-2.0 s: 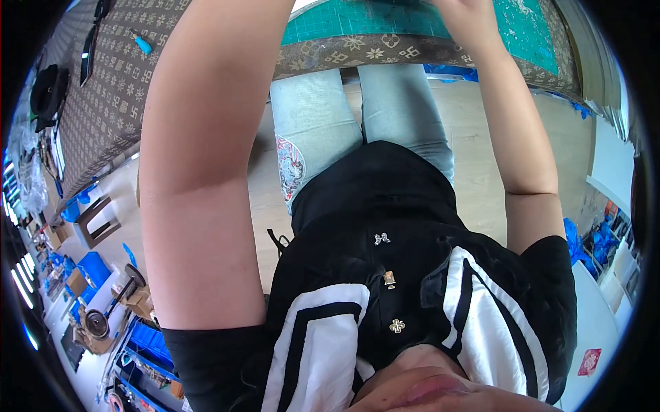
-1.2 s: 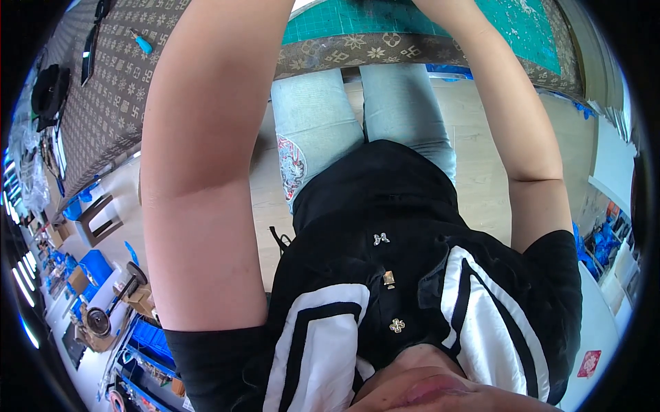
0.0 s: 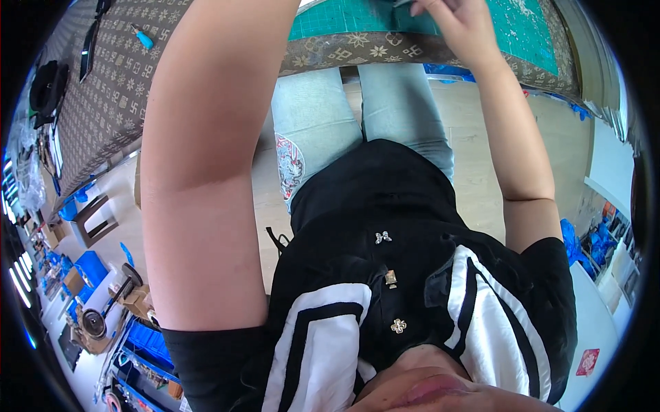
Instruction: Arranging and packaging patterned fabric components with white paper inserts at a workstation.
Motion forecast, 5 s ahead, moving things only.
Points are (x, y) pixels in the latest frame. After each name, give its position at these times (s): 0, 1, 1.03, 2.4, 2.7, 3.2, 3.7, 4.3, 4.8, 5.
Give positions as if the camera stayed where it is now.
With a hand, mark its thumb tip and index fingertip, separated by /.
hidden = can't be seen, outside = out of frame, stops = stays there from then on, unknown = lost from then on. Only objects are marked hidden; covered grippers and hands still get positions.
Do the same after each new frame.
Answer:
grey metal hand tool: (403, 3) hidden hidden hidden hidden hidden hidden (314, 4) (297, 10) (299, 9)
white curved paper template: (308, 2) (308, 2) (308, 2) (308, 2) (308, 2) (308, 2) outside outside stops

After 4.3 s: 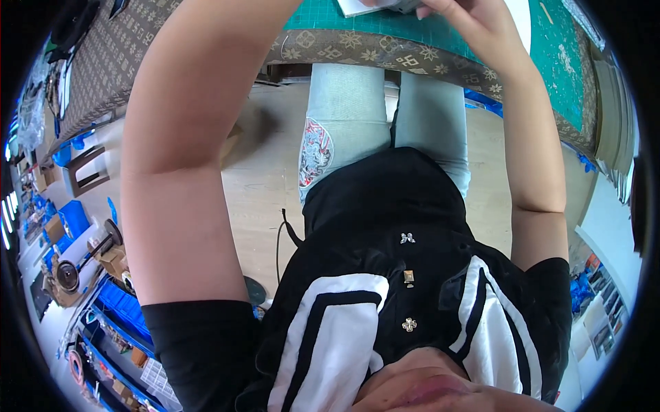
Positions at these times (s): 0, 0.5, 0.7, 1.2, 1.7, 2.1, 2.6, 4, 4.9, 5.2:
grey metal hand tool: (405, 6) (388, 5) (388, 6) (386, 5) (400, 6) (412, 6) (386, 10) hidden (558, 66) (410, 11)
left hand: (354, 4)/outside outside outside outside outside (361, 1)/outside (364, 2)/outside outside (353, 9)/outside outside
right hand: outside outside outside outside (390, 2)/outside outside outside (390, 12)/outside (555, 60)/(560, 54) outside

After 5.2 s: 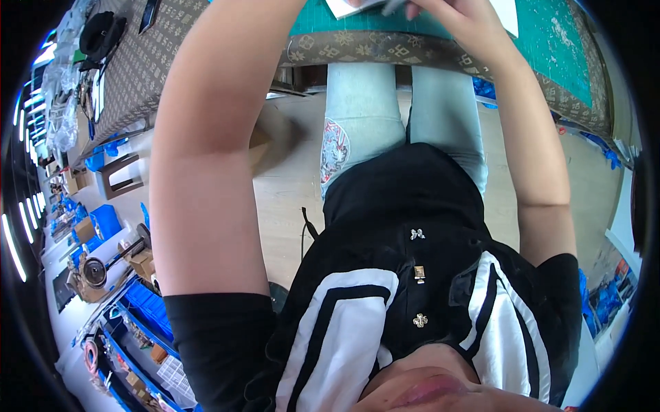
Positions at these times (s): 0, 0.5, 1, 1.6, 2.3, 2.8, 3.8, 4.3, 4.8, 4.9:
grey metal hand tool: (393, 6) hidden hidden hidden hidden (587, 44) (555, 28) (558, 31) hidden hidden
white curved paper template: (349, 6) (349, 6) (349, 6) (349, 6) (349, 6) (349, 6) outside outside outside outside
stack of silver patterned fabric panels: hidden hidden hidden hidden hidden hidden (468, 8) (468, 8) outside outside
left hand: (344, 5)/outside outside outside outside outside (340, 1)/outside outside outside (365, 17)/outside (366, 14)/outside
right hand: outside outside outside outside outside (564, 23)/(572, 21) (547, 31)/(554, 31) (555, 33)/(558, 29) (547, 9)/(540, 6) (546, 7)/(538, 6)

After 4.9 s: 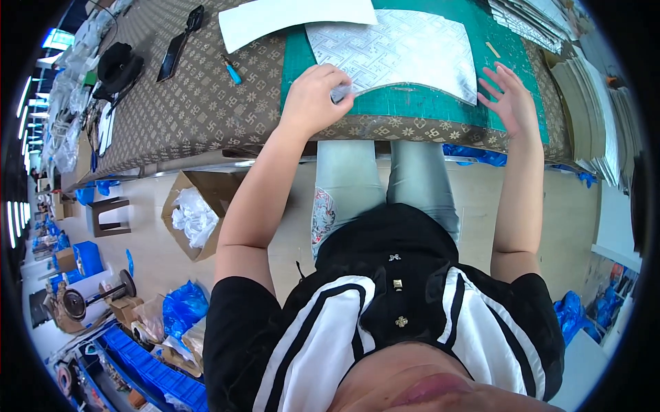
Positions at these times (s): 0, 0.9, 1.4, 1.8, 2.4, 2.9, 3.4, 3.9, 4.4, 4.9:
stack of silver patterned fabric panels: (395, 54) (392, 53) (372, 54) (373, 52) (373, 53) (380, 56) (381, 52) (401, 54) (401, 50) outside
left hand: (351, 96)/(347, 81) (312, 34)/(298, 17) (308, 34)/(295, 18) unknown
right hand: (499, 64)/(494, 62) (489, 44)/(483, 33) (408, 73)/(393, 58) (410, 74)/(391, 62) (405, 66)/(390, 59) (402, 69)/(389, 62) (403, 67)/(388, 54) (497, 55)/(491, 50) (451, 35)/(448, 38) unknown

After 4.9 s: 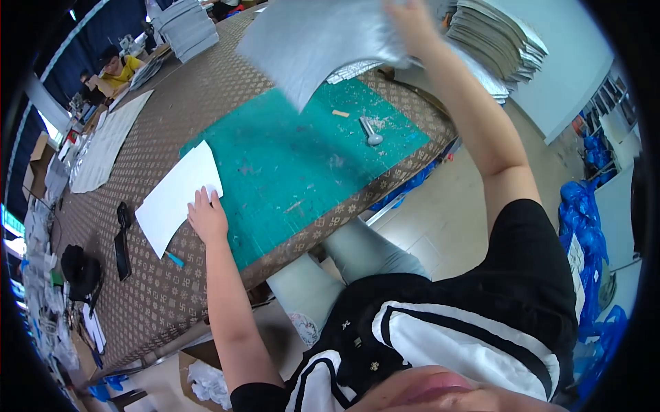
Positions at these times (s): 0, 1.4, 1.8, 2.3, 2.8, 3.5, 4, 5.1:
white curved paper template: (178, 196) (178, 196) (176, 206) (193, 195) (191, 189) (181, 195) stops
stack of silver patterned fabric panels: hidden hidden hidden hidden (326, 35) (333, 31) (331, 32) (265, 199)
left hand: (213, 194)/(202, 187) (208, 195)/(194, 190) (194, 196)/(187, 192) (224, 194)/(216, 182) (226, 195)/(216, 183) (233, 208)/(225, 197) (234, 198)/(217, 187) (204, 233)/(209, 228)
right hand: (386, 10)/(388, 2) (373, 123)/(380, 91) (283, 255)/(259, 230) (339, 196)/(325, 168) (333, 49)/(337, 27) (303, 49)/(310, 44) (316, 27)/(319, 29) (302, 161)/(300, 152)

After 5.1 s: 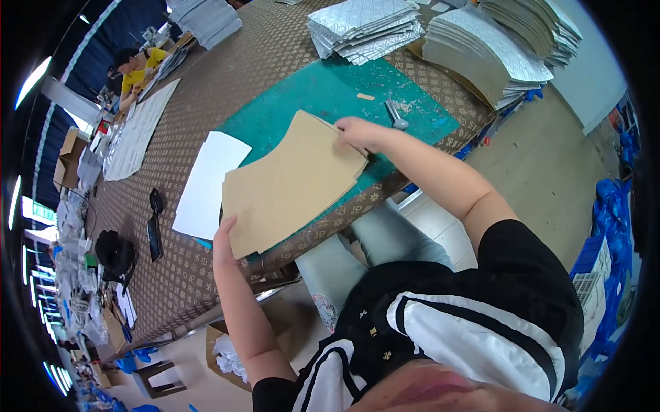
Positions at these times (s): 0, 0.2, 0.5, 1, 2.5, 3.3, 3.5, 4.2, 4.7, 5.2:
stack of silver patterned fabric panels: (292, 183) (292, 184) (305, 175) (267, 139) (265, 112) (299, 157) (298, 154) (298, 172) stops
left hand: (232, 216)/(238, 211) (238, 207)/(243, 200) (249, 188)/(253, 185) (228, 179)/(210, 167) (231, 153)/(222, 142) (257, 153)/(249, 143) (251, 151)/(246, 148) (238, 164)/(230, 149) (234, 161)/(227, 145) (233, 163)/(226, 145)
right hand: (329, 146)/(327, 136) (323, 139)/(325, 118) (331, 137)/(339, 118) (315, 94)/(319, 65) (315, 80)/(305, 75) (307, 197)/(291, 195) (301, 206)/(287, 204) (278, 200)/(269, 204) stops

